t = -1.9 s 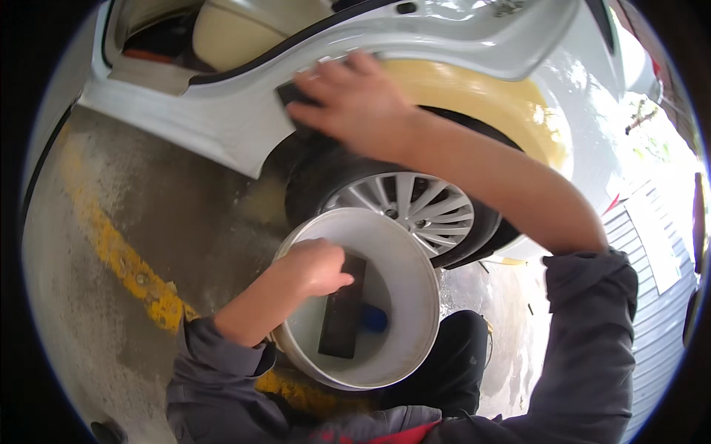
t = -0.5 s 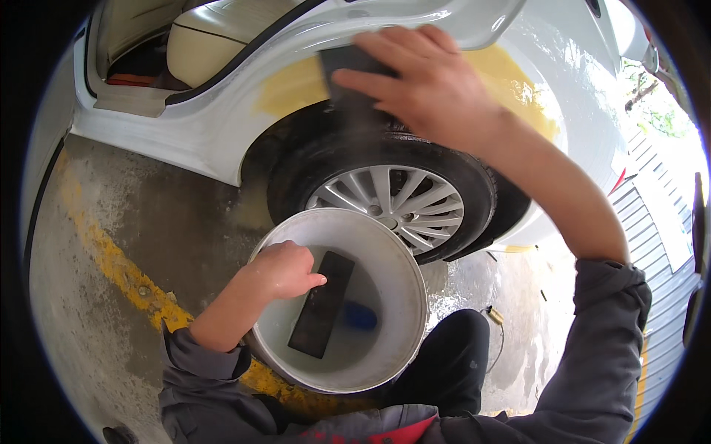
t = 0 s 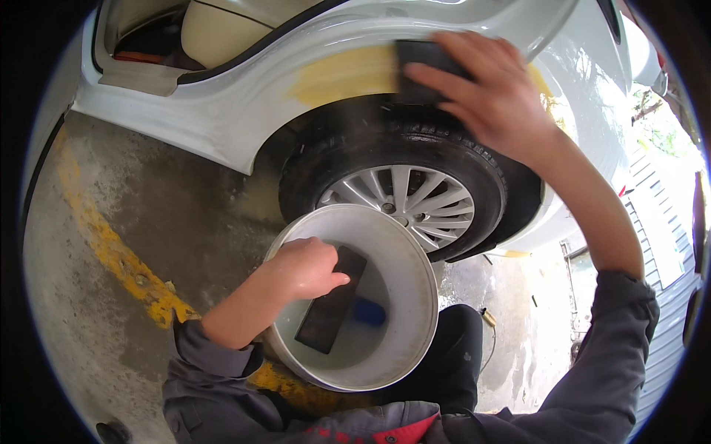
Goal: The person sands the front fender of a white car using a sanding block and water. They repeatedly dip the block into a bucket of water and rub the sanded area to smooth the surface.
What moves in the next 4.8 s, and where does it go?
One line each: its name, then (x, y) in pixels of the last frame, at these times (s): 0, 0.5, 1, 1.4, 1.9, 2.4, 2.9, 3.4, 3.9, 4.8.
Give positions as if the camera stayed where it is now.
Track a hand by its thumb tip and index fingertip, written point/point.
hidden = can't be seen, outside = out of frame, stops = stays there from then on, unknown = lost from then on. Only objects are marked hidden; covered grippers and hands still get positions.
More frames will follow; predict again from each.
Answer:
black and red sanding block: (444, 73) (444, 70) (561, 170) (484, 83) (525, 118) (554, 140) (561, 144) (511, 104) (425, 69) (487, 86)
left hand: (345, 281)/(320, 280) (329, 273)/(304, 273) (318, 277)/(296, 276) (314, 267)/(291, 272) (320, 270)/(296, 276) (320, 269)/(298, 271) (331, 273)/(308, 273) (329, 272)/(305, 273) (322, 272)/(299, 271) (329, 273)/(304, 273)
right hand: (456, 103)/(420, 69) (442, 101)/(422, 69) (547, 187)/(559, 166) (471, 114)/(477, 76) (511, 141)/(523, 111) (537, 158)/(546, 134) (549, 162)/(558, 138) (497, 130)/(499, 94) (428, 102)/(406, 64) (475, 115)/(473, 78)

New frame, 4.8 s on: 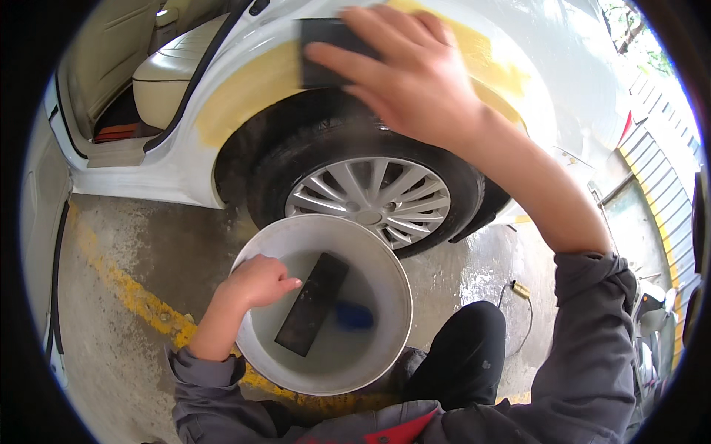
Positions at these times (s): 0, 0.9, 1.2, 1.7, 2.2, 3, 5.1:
black and red sanding block: (350, 53) (355, 275) (452, 226) (379, 286) (349, 291) (324, 332) (317, 309)
left hand: (297, 286)/(277, 291) (315, 363)/(303, 358) (352, 306)/(332, 327) (478, 120)/(521, 101) (354, 100)/(415, 66) (292, 335)/(292, 313) (298, 315)/(292, 302)
right hand: (360, 89)/(319, 56) (357, 296)/(340, 258) (457, 230)/(446, 197) (365, 289)/(348, 261) (331, 299)/(324, 279) (323, 336)/(305, 324) (294, 121)/(233, 76)

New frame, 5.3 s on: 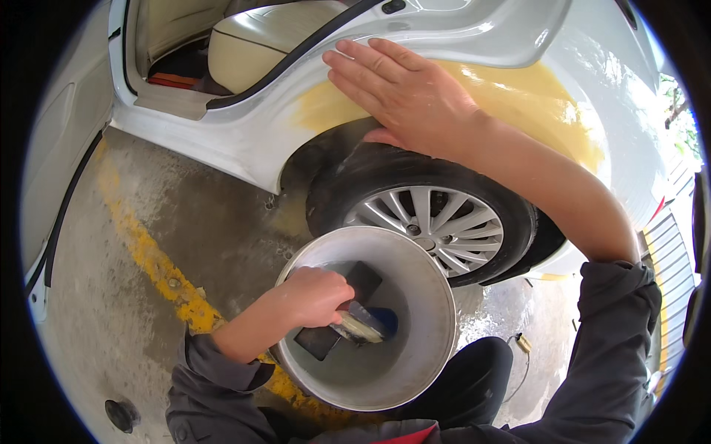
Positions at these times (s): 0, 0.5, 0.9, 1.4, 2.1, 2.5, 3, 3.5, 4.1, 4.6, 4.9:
black and red sanding block: (358, 320) (363, 315) (354, 300) (361, 290) (372, 274) (404, 240) (467, 167) (512, 95) (355, 99) (351, 101) (333, 112)
yellowish sandpaper sheet: (358, 329) (360, 323) (348, 305) (354, 293) (362, 275) hidden hidden hidden hidden hidden hidden
left hand: (336, 321)/(334, 308) (343, 315)/(342, 299) (340, 294)/(334, 279) (325, 288)/(326, 272) (373, 285)/(371, 274) (339, 339)/(320, 338) (358, 318)/(339, 319) (355, 300)/(330, 306) (360, 300)/(334, 307) (364, 303)/(340, 301) (366, 306)/(342, 301)
right hand: (373, 135)/(335, 72) (305, 174)/(275, 139) (359, 310)/(358, 290) (334, 313)/(326, 299) (361, 291)/(368, 262) (331, 329)/(324, 309) (462, 201)/(430, 165) (509, 129)/(486, 92) (379, 125)/(332, 112) (383, 120)/(333, 108) (357, 134)/(312, 125)

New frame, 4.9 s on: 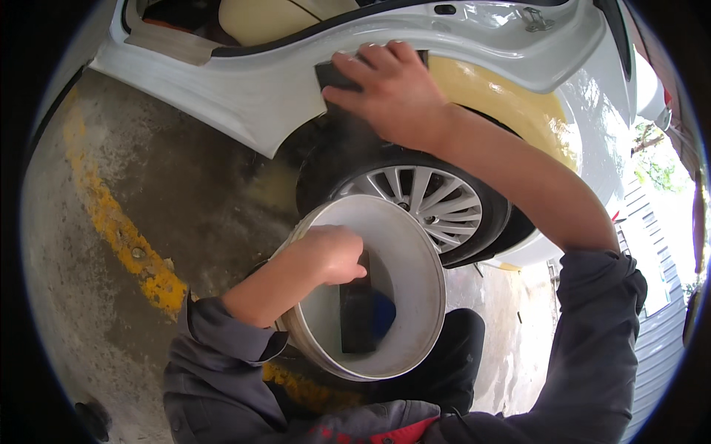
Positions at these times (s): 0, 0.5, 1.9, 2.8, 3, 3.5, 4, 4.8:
black and red sanding block: (364, 82) (357, 78) (417, 77) (425, 77) (491, 99) (461, 86) (392, 80) (369, 82)
left hand: (360, 277)/(334, 272) (351, 276)/(325, 274) (358, 276)/(331, 269) (346, 275)/(320, 271) (338, 274)/(314, 276) (349, 278)/(323, 274) (361, 276)/(332, 271) (387, 226)/(365, 193)
right hand: (381, 108)/(342, 89) (373, 111)/(338, 94) (424, 105)/(389, 81) (425, 107)/(397, 82) (488, 124)/(475, 97) (459, 112)/(437, 83) (402, 105)/(368, 84) (371, 112)/(339, 87)

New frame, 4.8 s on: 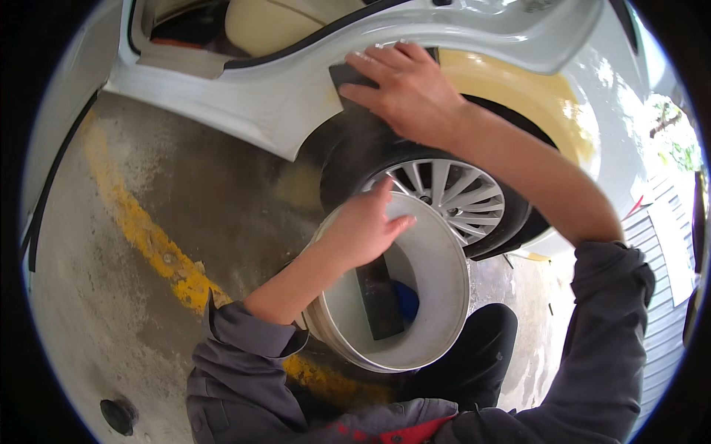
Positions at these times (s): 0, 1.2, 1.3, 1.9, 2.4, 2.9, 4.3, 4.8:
black and red sanding block: (375, 81) (377, 209) (389, 224) (376, 214) (373, 230) (362, 265) (412, 280) (412, 280)
yellowish sandpaper sheet: hidden (388, 208) (380, 224) (389, 213) (365, 227) (353, 266) (386, 251) (488, 241)
left hand: (407, 219)/(385, 188) (398, 266)/(379, 201) (399, 271)/(378, 206) (396, 273)/(378, 203) (383, 269)/(356, 227) (347, 257)/(323, 274) (360, 251)/(362, 251) (359, 312)/(345, 317)
right hand: (381, 109)/(347, 88) (502, 97)/(515, 52) (478, 89)/(494, 42) (308, 119)/(288, 78) (387, 243)/(374, 222) (360, 251)/(355, 257) (397, 265)/(389, 248) (489, 252)/(472, 248)

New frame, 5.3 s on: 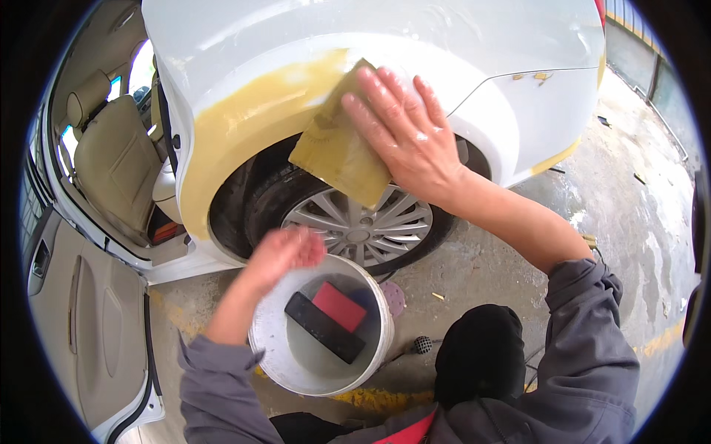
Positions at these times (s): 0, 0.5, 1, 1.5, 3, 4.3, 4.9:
yellowish sandpaper sheet: (350, 139) (323, 138) (349, 125) (272, 143) (345, 95) (215, 149) (344, 98)
left hand: (307, 228)/(321, 241) (317, 323)/(317, 322) (325, 322)/(324, 317) (313, 309)/(313, 303) stops
right hand: (391, 140)/(363, 98) (339, 134)/(316, 94) (346, 133)/(338, 87) (293, 140)/(265, 103) (323, 112)/(317, 59) (244, 143)/(208, 114) (318, 113)/(300, 62)

